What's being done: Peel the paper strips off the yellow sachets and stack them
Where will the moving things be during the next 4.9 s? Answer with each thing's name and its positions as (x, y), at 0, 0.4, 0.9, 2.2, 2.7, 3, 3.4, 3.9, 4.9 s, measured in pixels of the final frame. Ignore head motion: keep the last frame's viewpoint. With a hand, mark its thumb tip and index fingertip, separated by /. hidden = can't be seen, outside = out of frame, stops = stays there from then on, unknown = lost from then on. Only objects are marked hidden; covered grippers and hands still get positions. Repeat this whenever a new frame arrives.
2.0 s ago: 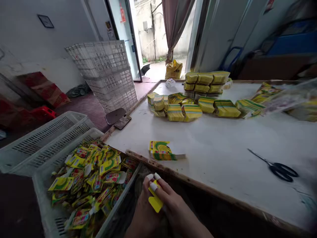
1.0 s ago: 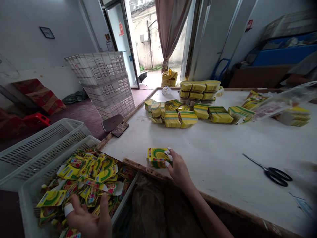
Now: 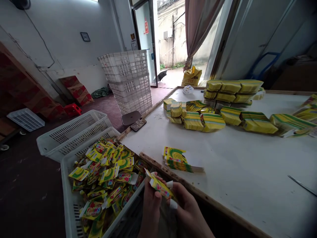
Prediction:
yellow-green printed carton: (161, 186) (170, 203) (185, 212) (134, 177) (129, 177) stops
yellow-green printed carton: (175, 155) (175, 155) (175, 155) (175, 155) (176, 158) (151, 194) (163, 191) (174, 202) (171, 203)
left hand: (157, 189)/(159, 183) (159, 208)/(157, 175) (187, 232)/(179, 196) (126, 180)/(134, 172) (154, 183)/(160, 180) (146, 183)/(157, 181) (164, 189)/(164, 185) (185, 227)/(177, 189) (173, 216)/(168, 187)
right hand: (166, 201)/(164, 189) (182, 203)/(175, 205) (180, 200)/(173, 184) (180, 174)/(183, 159) (186, 167)/(186, 154) (159, 224)/(161, 190) (174, 197)/(174, 195) (185, 204)/(182, 188) (185, 209)/(176, 199)

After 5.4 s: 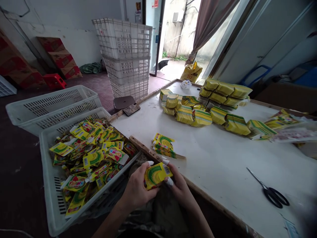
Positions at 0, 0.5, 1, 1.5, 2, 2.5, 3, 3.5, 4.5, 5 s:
yellow-green printed carton: (158, 175) (98, 142) stops
yellow-green printed carton: (164, 141) (164, 142) (137, 169) (150, 169) (157, 164) (152, 178) (157, 176) (160, 180) (153, 177) (151, 172)
left hand: (158, 187)/(153, 164) (125, 158)/(129, 156) (130, 165)/(140, 163) (149, 170)/(149, 166) (151, 168)/(155, 167) (146, 180)/(142, 153) (160, 191)/(154, 167) (159, 191)/(159, 176) (150, 186)/(149, 163) (148, 177)/(143, 159)
right hand: (165, 179)/(163, 163) (173, 150)/(171, 141) (140, 194)/(147, 167) (160, 174)/(158, 171) (161, 170)/(160, 168) (161, 182)/(154, 183) (163, 170)/(157, 164) (162, 174)/(154, 164) (160, 185)/(154, 175) (154, 179)/(159, 157)

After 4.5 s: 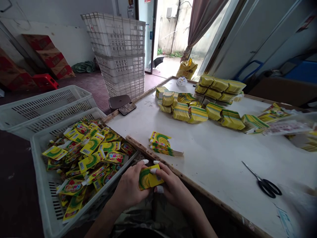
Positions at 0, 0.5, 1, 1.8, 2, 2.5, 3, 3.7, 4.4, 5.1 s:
yellow-green printed carton: (151, 177) (148, 171) (97, 147) stops
yellow-green printed carton: (161, 139) (161, 139) (161, 138) (148, 168) (152, 168) (157, 179) (152, 182) (156, 177) (112, 135) (112, 135)
yellow-green printed carton: hidden hidden hidden (161, 139) (161, 139) (161, 139) (161, 139) (161, 139) (160, 139) (129, 172)
left hand: (148, 186)/(146, 162) (146, 177)/(140, 159) (132, 162)/(123, 154) unknown
right hand: (157, 185)/(151, 175) (151, 179)/(155, 157) (170, 148)/(169, 139) (149, 177)/(150, 169) (161, 172)/(158, 170) (161, 175)/(168, 157) (153, 186)/(153, 165) (160, 186)/(158, 178) (170, 149)/(166, 140) (134, 203)/(139, 176)

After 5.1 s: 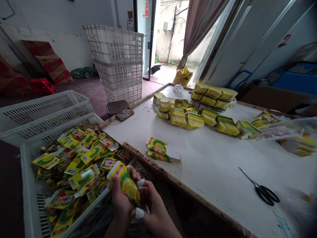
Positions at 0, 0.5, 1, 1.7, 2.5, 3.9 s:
yellow-green printed carton: (125, 182) (142, 177) (145, 172) (151, 190) (160, 193) (118, 167)
left hand: (116, 174)/(131, 170) (133, 172)/(142, 167) (141, 172)/(145, 172) (155, 208)/(154, 181) (161, 205)/(159, 180) (125, 173)/(112, 161)
right hand: (130, 216)/(136, 186) (144, 191)/(147, 175) (151, 181)/(152, 179) (157, 197)/(152, 190) (161, 182)/(155, 173) (159, 168)/(160, 154)

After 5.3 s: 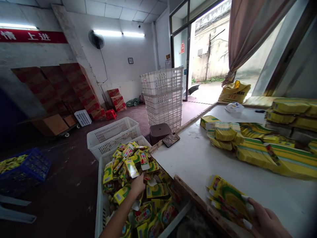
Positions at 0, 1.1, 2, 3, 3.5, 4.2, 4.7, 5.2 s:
yellow-green printed carton: (229, 196) (229, 197) (242, 213) outside outside outside outside outside
white plastic crate of yellow cartons: (137, 192) (137, 192) (137, 217) (148, 212) stops
left hand: (147, 182)/(145, 175) (133, 182)/(128, 175) outside outside/(175, 226) (189, 227)/outside outside outside outside
right hand: (252, 218)/(244, 200) (249, 220)/(247, 202) (257, 236)/(256, 214) outside outside outside outside outside

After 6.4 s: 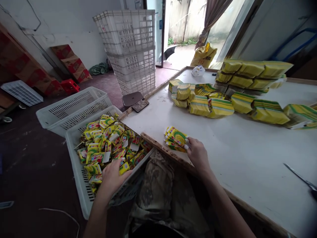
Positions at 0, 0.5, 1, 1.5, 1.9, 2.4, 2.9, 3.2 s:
yellow-green printed carton: (122, 169) (120, 177) stops
yellow-green printed carton: (178, 137) (177, 137) (178, 136) (177, 139) (186, 144) (185, 141) (187, 142) (183, 148)
left hand: (130, 169)/(124, 159) (163, 184)/(162, 172) (164, 184)/(164, 173) (163, 181)/(163, 171) (168, 184)/(168, 174) (169, 189)/(170, 178) (170, 188)/(170, 177) (176, 185)/(172, 167)
right hand: (190, 144)/(187, 138) (189, 149)/(185, 138) (188, 147)/(187, 137) (184, 152)/(180, 135) (199, 153)/(193, 138) (198, 153)/(195, 143) (197, 152)/(197, 148) (192, 162)/(194, 160)

